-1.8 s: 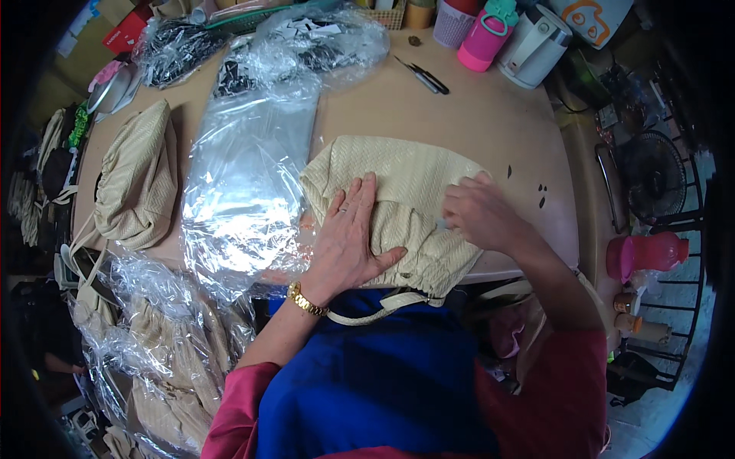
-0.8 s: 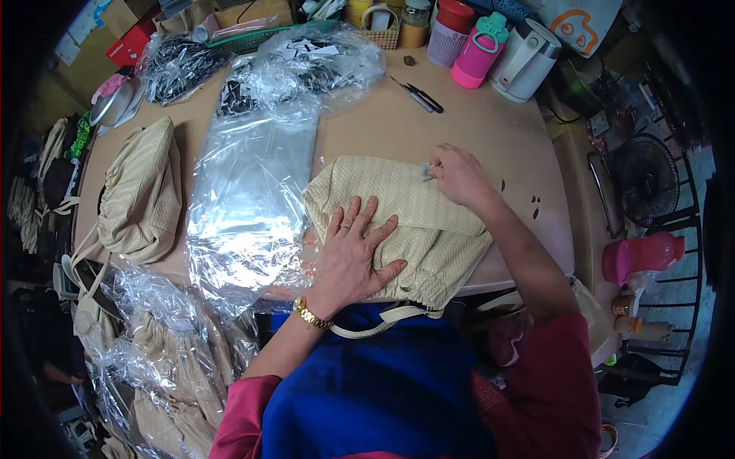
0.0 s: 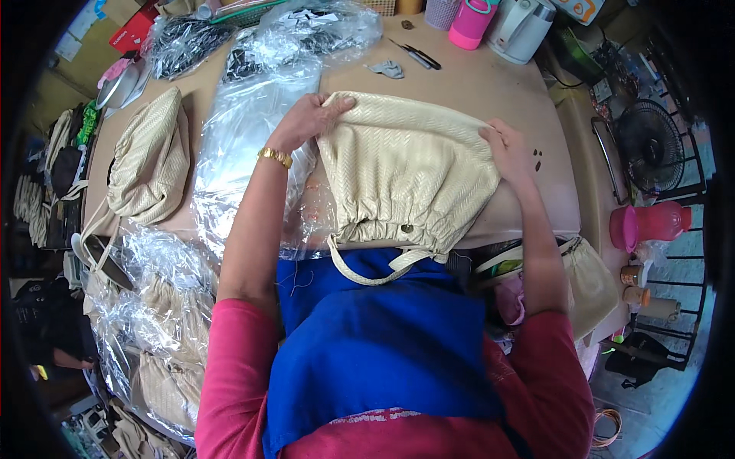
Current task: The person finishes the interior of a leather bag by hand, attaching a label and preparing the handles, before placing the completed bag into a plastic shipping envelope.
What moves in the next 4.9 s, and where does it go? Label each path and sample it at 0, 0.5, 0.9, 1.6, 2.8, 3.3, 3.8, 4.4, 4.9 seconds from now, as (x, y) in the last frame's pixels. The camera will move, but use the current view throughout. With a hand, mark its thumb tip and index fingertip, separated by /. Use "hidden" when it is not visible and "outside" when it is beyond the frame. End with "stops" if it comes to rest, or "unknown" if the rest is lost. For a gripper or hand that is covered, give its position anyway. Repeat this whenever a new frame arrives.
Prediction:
cream woven leather handbag: (404, 172) (410, 76) outside (394, 134) (335, 148) (346, 153) (351, 160) (353, 140) (347, 140)
left hand: (350, 104)/(345, 112) outside (181, 374)/(182, 73) (318, 199)/(293, 148) (283, 205)/(281, 184) (273, 191)/(271, 179) (282, 222)/(291, 223) (384, 183)/(373, 142) (378, 185)/(373, 149)
right hand: (478, 137)/(478, 135) (475, 24)/(451, 12) unknown

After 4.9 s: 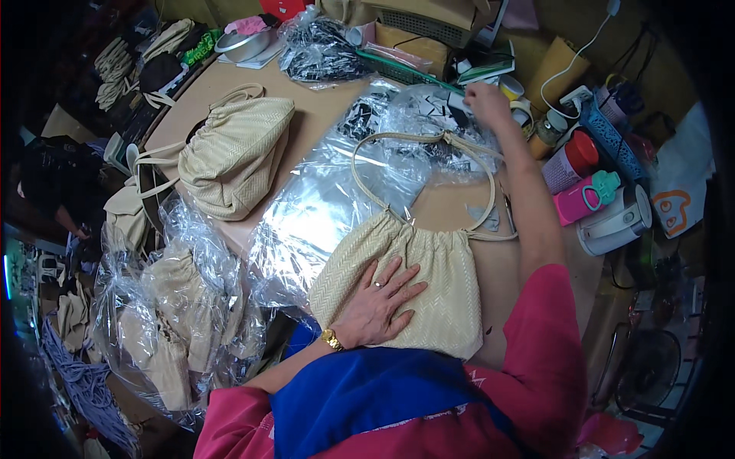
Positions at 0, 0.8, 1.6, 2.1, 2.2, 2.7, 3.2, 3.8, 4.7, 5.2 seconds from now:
cream woven leather handbag: (408, 283) (387, 321) (387, 321) (387, 321) (387, 321) (387, 321) (387, 321) (399, 326) (400, 316) (399, 317)
black and white hang tags on string: hidden (401, 285) (398, 312) (392, 330) (394, 331) (415, 344) (440, 358) (470, 327) (461, 282) hidden
left hand: (410, 314)/(424, 285) (386, 287)/(400, 260) (390, 299)/(386, 249) (393, 314)/(387, 263) (394, 317)/(393, 268) (411, 319)/(443, 276) (455, 261)/(459, 238) (454, 258)/(448, 248) (439, 222)/(454, 229) (438, 229)/(449, 231)
right hand: (465, 99)/(470, 97) (407, 314)/(409, 307) (416, 299)/(417, 281) (394, 320)/(398, 305) (399, 321)/(401, 310) (417, 330)/(418, 325) (494, 345)/(485, 341) (485, 295)/(486, 294) (461, 241)/(463, 241) (453, 245)/(457, 244)

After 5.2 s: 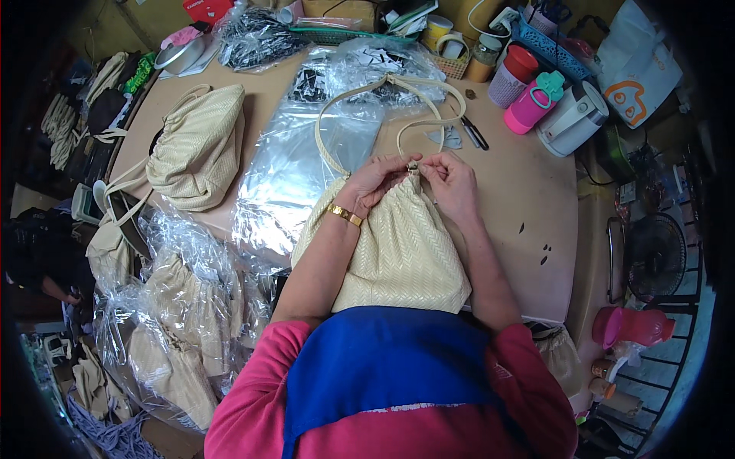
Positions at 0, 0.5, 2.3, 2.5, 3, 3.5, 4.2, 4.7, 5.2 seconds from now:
left hand: (405, 159)/(416, 160) (412, 166)/(403, 147) (384, 172)/(391, 175) (384, 173)/(386, 167) (385, 170)/(388, 172) (385, 167)/(390, 177) (391, 174)/(395, 181) stops
right hand: (423, 168)/(426, 166) (442, 187)/(447, 187) (410, 174)/(409, 174) (406, 173)/(405, 172) (403, 175)/(406, 172) (403, 173)/(405, 171) (399, 175)/(399, 174) stops

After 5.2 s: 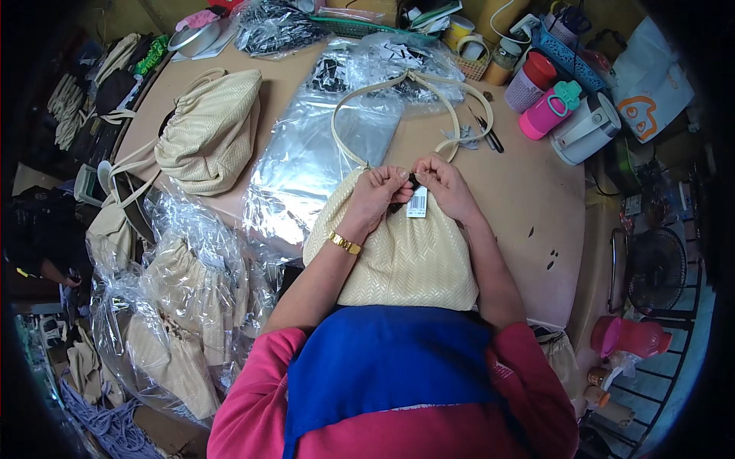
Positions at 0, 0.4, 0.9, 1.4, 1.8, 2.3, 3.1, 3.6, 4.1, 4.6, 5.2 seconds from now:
cream woven leather handbag: (396, 246) (396, 246) (396, 246) (396, 246) (400, 244) (399, 249) (281, 148) (280, 147) (280, 150) stops
right hand: (418, 176)/(418, 175) (418, 175)/(418, 176) (416, 176)/(416, 175) (409, 182)/(410, 178) (417, 78)/(407, 69) outside (520, 257)/(519, 233) (541, 247)/(545, 241) (504, 276)/(524, 251) (440, 279)/(456, 258) (452, 238)/(448, 218)

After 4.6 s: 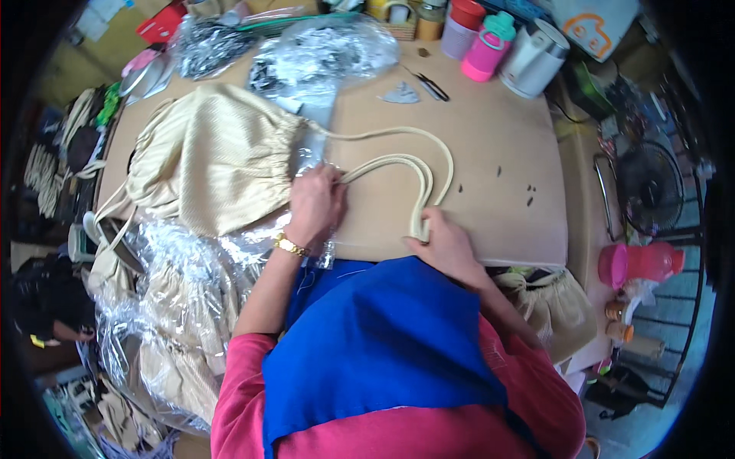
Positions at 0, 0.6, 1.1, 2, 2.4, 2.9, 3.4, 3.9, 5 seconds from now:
cream woven leather handbag: (232, 158) (235, 159) (222, 156) (307, 184) (359, 189) (401, 187) (397, 208) (408, 211) (403, 214)
left hand: (347, 188)/(339, 177) (360, 205)/(348, 167) (279, 169)/(267, 154) (306, 163)/(319, 90) (348, 136)/(375, 90) (373, 203)/(380, 187) (346, 216)/(378, 184) (349, 225)/(364, 215) (364, 230)/(360, 230)
right hand: (412, 240)/(424, 215) (415, 197)/(406, 178) (386, 160)/(344, 144) (325, 179)/(302, 166) (393, 174)/(372, 164) (433, 171)/(429, 168) (467, 146)/(439, 122) (584, 256)/(501, 164) (426, 200)/(430, 198)

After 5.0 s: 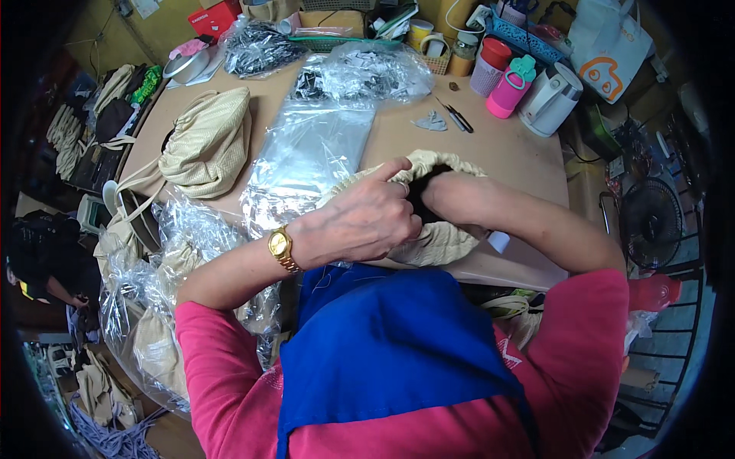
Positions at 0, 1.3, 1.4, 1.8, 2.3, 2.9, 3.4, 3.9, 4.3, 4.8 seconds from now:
cream woven leather handbag: (427, 224) (405, 212) (405, 212) (405, 213) (409, 203) (414, 175) (412, 181) (415, 186) stops
black and white hang tags on string: (498, 241) hidden hidden hidden (510, 185) (416, 128) stops
left hand: (396, 228)/(393, 227) (399, 197)/(398, 188) (400, 198)/(398, 190) (396, 207)/(397, 191) (356, 124)/(364, 71) (351, 201)/(350, 184) (343, 185)/(345, 173) (343, 208)/(354, 200) (335, 213)/(350, 216) (423, 236)/(437, 205)
right hand: (449, 215)/(451, 214) (427, 203)/(428, 197) (423, 203)/(423, 197) (418, 206)/(427, 197) (485, 124)/(495, 93) (481, 205)/(485, 192) (488, 190)/(484, 189) (490, 212)/(495, 202) (506, 222)/(495, 210) (443, 147)/(446, 143)

